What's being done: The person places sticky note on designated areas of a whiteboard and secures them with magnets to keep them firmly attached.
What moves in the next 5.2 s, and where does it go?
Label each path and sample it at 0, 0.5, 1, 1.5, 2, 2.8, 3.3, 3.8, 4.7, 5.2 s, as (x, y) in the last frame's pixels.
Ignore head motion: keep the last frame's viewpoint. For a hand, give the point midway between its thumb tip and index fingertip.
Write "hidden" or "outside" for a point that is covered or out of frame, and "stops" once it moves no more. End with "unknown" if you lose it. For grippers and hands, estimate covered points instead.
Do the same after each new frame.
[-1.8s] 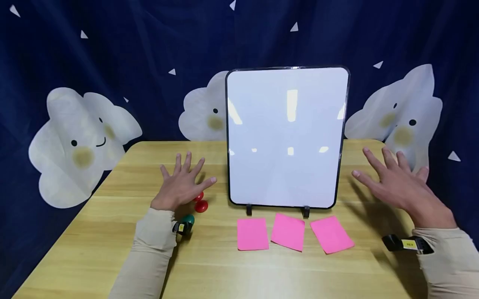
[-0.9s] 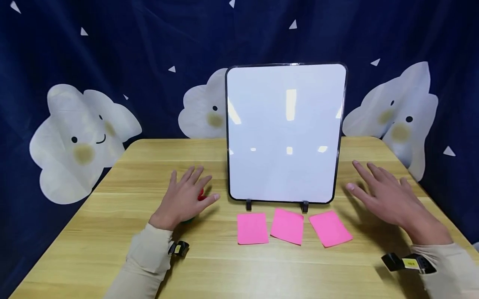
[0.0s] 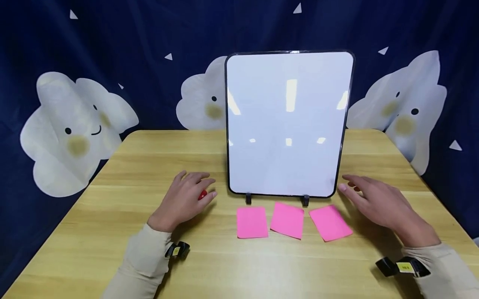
pink sticky note: (331, 223) (331, 223) (331, 223) (331, 223) (331, 220) (333, 218) (333, 217) (336, 217) (330, 213) (327, 206)
round green magnet: (187, 211) (187, 211) (187, 211) (187, 211) (188, 210) (190, 208) (192, 204) (191, 202) (194, 191) (196, 188)
left hand: (212, 189) (204, 186) (196, 196) (193, 205) (194, 206) (194, 206) (192, 208) (190, 206) (195, 194) (198, 192)
right hand: (343, 182) (336, 192) (334, 197) (332, 206) (332, 208) (334, 208) (336, 207) (335, 203) (336, 202) (337, 195)

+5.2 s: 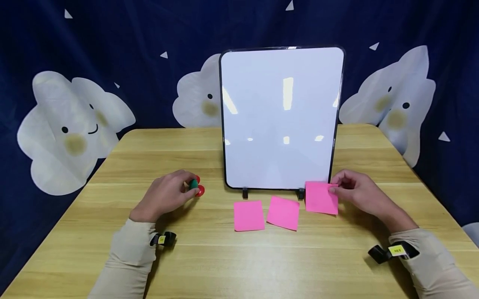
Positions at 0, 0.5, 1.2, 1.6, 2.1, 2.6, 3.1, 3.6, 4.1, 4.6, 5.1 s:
pink sticky note: (322, 199) (320, 193) (318, 188) (318, 183) (317, 170) (314, 157) (314, 150) (315, 145) (315, 142) stops
round green magnet: (193, 184) (195, 182) (198, 181) (204, 183) (210, 184) (212, 185) (214, 185) (215, 186) (219, 184) (234, 178) (254, 169)
left hand: (196, 188) (197, 187) (199, 183) (205, 185) (211, 185) (213, 186) (214, 186) (216, 187) (221, 186) (237, 178) (257, 171)
right hand: (330, 188) (331, 184) (331, 181) (332, 177) (332, 164) (329, 149) (328, 139) (327, 132) (328, 130) stops

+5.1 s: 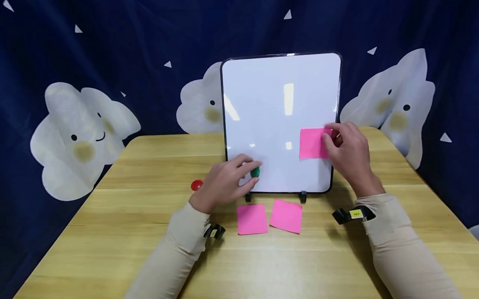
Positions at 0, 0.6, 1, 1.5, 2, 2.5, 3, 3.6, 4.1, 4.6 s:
round green magnet: (254, 172) (270, 162) (276, 156) (284, 150) (294, 142) (306, 136) (313, 131) (315, 128) stops
left hand: (258, 173) (272, 164) (278, 157) (286, 150) (295, 143) (308, 137) (315, 133) (317, 129) stops

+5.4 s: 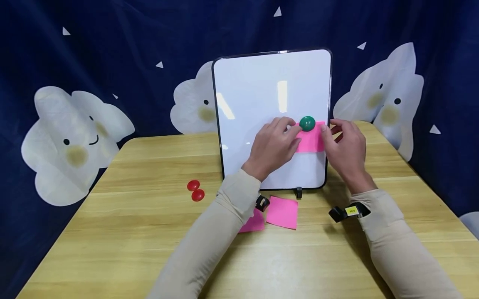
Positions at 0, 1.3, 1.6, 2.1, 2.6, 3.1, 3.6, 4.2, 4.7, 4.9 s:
left hand: (298, 134) (247, 178) (232, 174) (213, 170) (196, 167) (192, 174) (192, 178) (194, 179) stops
right hand: (328, 123) (289, 178) (284, 190) (281, 201) (280, 207) stops

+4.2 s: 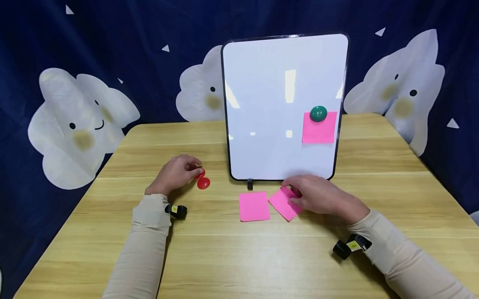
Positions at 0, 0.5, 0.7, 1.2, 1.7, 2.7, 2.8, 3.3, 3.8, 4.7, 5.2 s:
pink sticky note: (287, 203) (288, 203) (287, 204) (287, 203) (287, 203) (287, 203) (287, 202) (287, 203) (285, 199) (283, 180) (285, 169)
right hand: (285, 197) (286, 198) (287, 198) (287, 196) (287, 194) (285, 195) (285, 195) (285, 195) (285, 190) (289, 176) (294, 168)

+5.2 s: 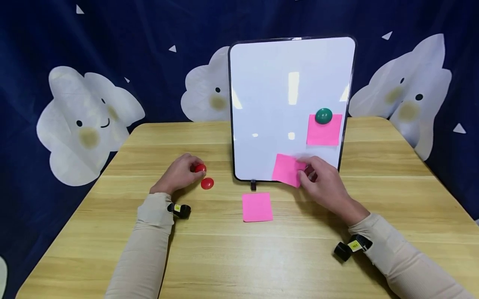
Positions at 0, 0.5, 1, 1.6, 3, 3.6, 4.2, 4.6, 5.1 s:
pink sticky note: (289, 170) (290, 163) (289, 151) (288, 139) (293, 132) stops
right hand: (298, 169) (300, 160) (299, 148) (298, 135) (303, 129) stops

